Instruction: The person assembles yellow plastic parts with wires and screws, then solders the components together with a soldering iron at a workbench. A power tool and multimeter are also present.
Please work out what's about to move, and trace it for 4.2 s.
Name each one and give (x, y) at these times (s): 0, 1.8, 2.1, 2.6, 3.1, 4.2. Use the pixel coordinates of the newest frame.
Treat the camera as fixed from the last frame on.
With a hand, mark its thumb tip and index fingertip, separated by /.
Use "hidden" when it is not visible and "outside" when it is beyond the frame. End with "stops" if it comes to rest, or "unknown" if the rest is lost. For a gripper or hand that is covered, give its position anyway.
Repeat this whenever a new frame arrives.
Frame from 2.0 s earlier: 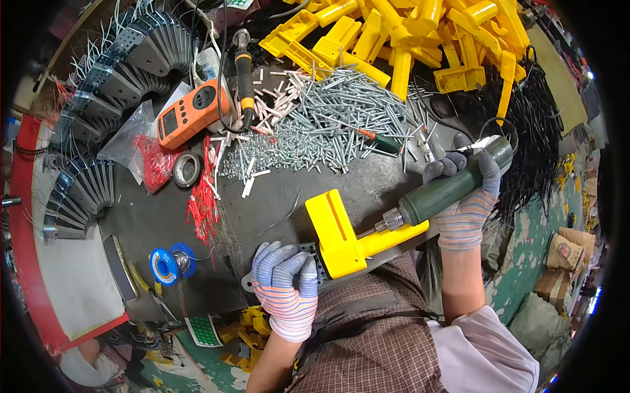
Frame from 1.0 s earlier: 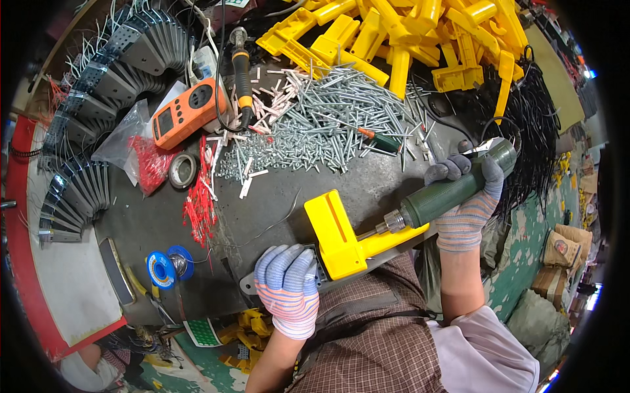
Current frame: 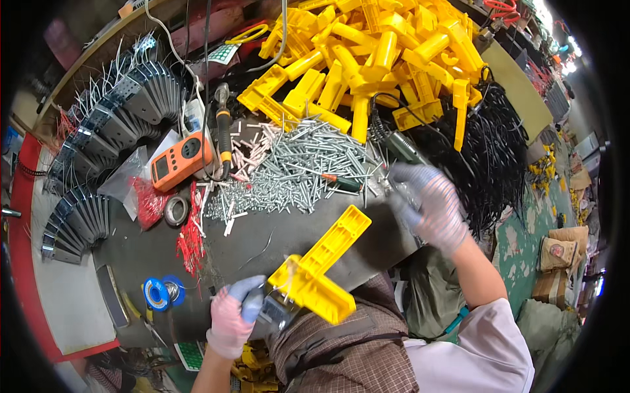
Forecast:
black power cord with plug: hidden (495, 86) (497, 79) (536, 103) (399, 193) (390, 222)
left hand: (262, 297)/(257, 283) (289, 306)/(265, 277) (290, 305)/(268, 277) (372, 365)/(382, 332) (311, 293)/(324, 291) (298, 299)/(289, 295)
right hand: (391, 198)/(395, 174) (504, 103)/(506, 90) (505, 84)/(509, 74) (533, 34)/(512, 37) (402, 207)/(406, 192) (321, 295)/(316, 297)

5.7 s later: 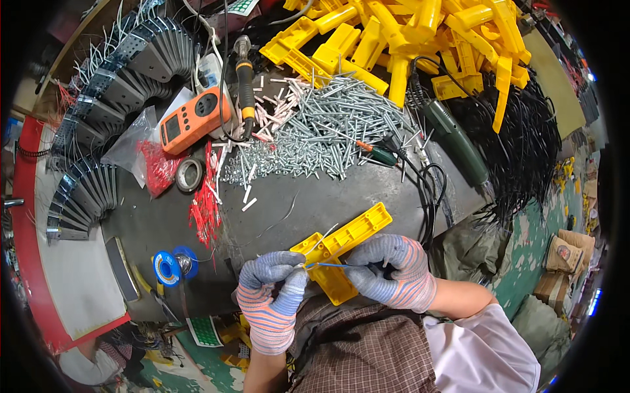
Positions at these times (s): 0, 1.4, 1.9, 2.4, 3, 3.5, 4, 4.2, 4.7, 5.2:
small white insulating sleeve: (300, 266) (339, 255) hidden hidden (332, 280) (333, 267) (339, 271) hidden hidden hidden
small white insulating sleeve: (249, 204) (249, 204) (261, 225) (299, 267) (324, 277) (332, 268) (335, 276) hidden hidden hidden
left hand: (301, 272)/(284, 271) (300, 250)/(291, 233) (262, 234)/(255, 230) (301, 275)/(287, 274) (318, 284)/(312, 275) (297, 270)/(294, 258) (302, 278)/(295, 269) (262, 302)/(259, 295) (217, 242)/(210, 231) (273, 271)/(253, 267)
right hand: (352, 275)/(350, 263) (358, 249)/(351, 242) (355, 258)/(351, 249) (341, 279)/(339, 265) (346, 278)/(328, 262) (343, 274)/(334, 257) (343, 286)/(334, 271) (349, 303)/(340, 290) (345, 274)/(330, 271) (331, 263)/(320, 254)

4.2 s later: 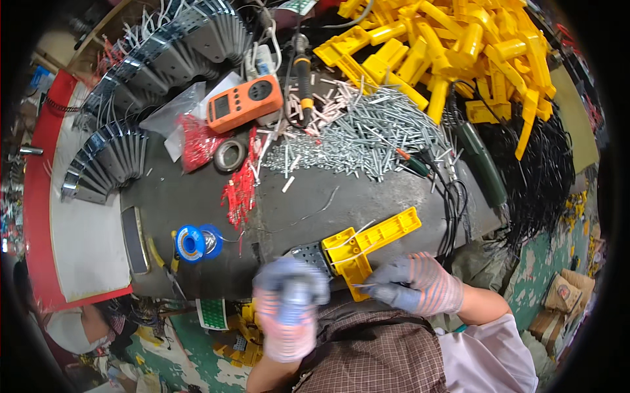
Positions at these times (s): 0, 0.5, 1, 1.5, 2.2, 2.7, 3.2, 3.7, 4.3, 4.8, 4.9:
small indicator light with red leads: hidden hidden (308, 226) (365, 236) (362, 239) (373, 255) (383, 260) hidden hidden hidden hidden
left hand: (296, 285)/(293, 279) (249, 224)/(244, 211) (307, 258)/(288, 252) (353, 267)/(339, 255) (358, 266)/(337, 259) (361, 281)/(346, 269) (355, 275)/(346, 258) (344, 240)/(346, 234) (356, 243)/(352, 238) (354, 243)/(350, 239) (347, 241)/(343, 239)
right hand: (377, 297)/(369, 285) (378, 269)/(362, 265) (368, 255)/(355, 247) (367, 253)/(357, 255) (375, 263)/(370, 249) (394, 260)/(383, 251) (394, 253)/(388, 250) (362, 237)/(361, 231) (384, 226)/(383, 217) (373, 243)/(373, 228) (378, 239)/(376, 224)

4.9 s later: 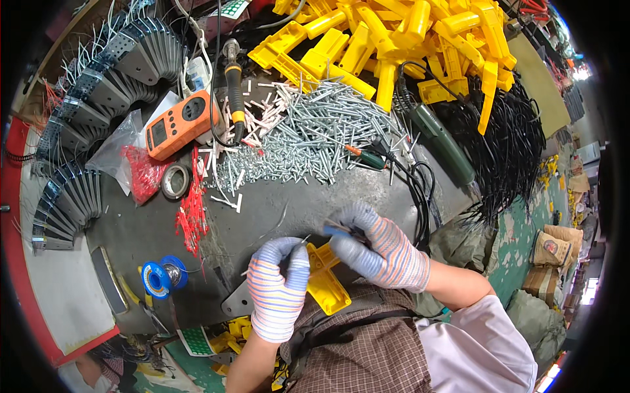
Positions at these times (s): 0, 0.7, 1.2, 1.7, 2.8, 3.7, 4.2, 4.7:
small indicator light with red leads: hidden hidden hidden hidden hidden (289, 254) (301, 235) (298, 241)
left hand: (304, 252)/(301, 250) (300, 256)/(293, 252) (306, 253)/(299, 246) (312, 263)/(307, 248) (314, 267)/(311, 260) (307, 245)/(299, 239) (304, 247)/(294, 230) (328, 271)/(317, 263)
right hand: (334, 248)/(330, 231) (320, 244)/(318, 236) (315, 249)/(317, 243) (321, 259)/(321, 248) (333, 266)/(318, 253) (345, 230)/(342, 216) (355, 266)/(347, 253) (354, 261)/(345, 246)

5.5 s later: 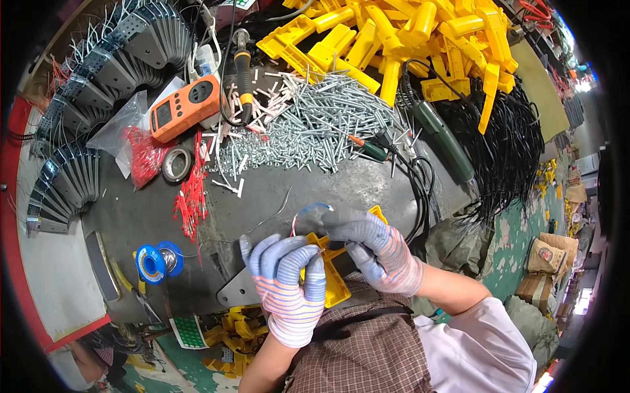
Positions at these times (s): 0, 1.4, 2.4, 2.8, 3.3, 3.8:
black power cord with plug: (420, 188) (417, 189) (418, 189) (422, 181) (439, 168) (410, 149)
small white insulating sleeve: (331, 208) (342, 218) (346, 241) (347, 251) (343, 213) (353, 210)
left hand: (320, 258)/(313, 252) (321, 259)/(311, 251) (326, 257)/(317, 252) (320, 255)/(318, 255) (315, 255)/(314, 257) (270, 224)/(263, 213)
right hand: (345, 250)/(331, 234) (338, 260)/(328, 240) (335, 256)/(333, 241) (379, 261)/(381, 245) (389, 221)/(388, 205) (399, 193)/(392, 168)

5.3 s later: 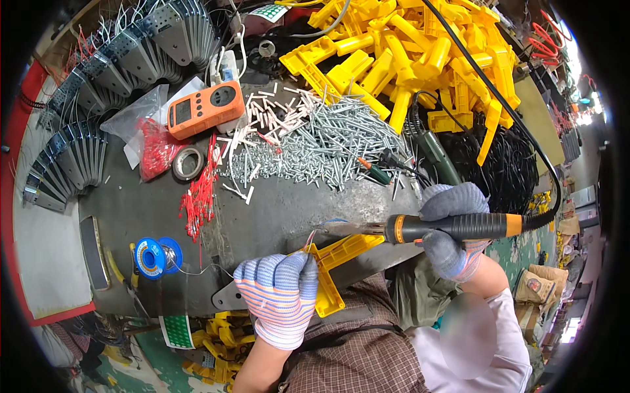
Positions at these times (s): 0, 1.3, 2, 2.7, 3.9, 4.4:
black power cord with plug: (418, 180) (418, 180) (418, 180) (418, 180) (418, 180) (449, 190)
black and orange soldering iron: (453, 227) (483, 250) (472, 258) (471, 258) (275, 89) (275, 89)
solder wire strand from blue spool: (295, 253) (339, 283) (320, 261) (325, 259) (215, 244) hidden
left hand: (306, 262)/(298, 260) (334, 299)/(329, 292) (327, 279)/(321, 275) (330, 275)/(324, 271) (223, 276)/(211, 265) (325, 220)/(317, 209)
right hand: (414, 241)/(415, 229) (449, 265)/(461, 232) (440, 275)/(441, 256) (443, 276)/(446, 248) (352, 157)/(343, 136) (378, 238)/(378, 224)

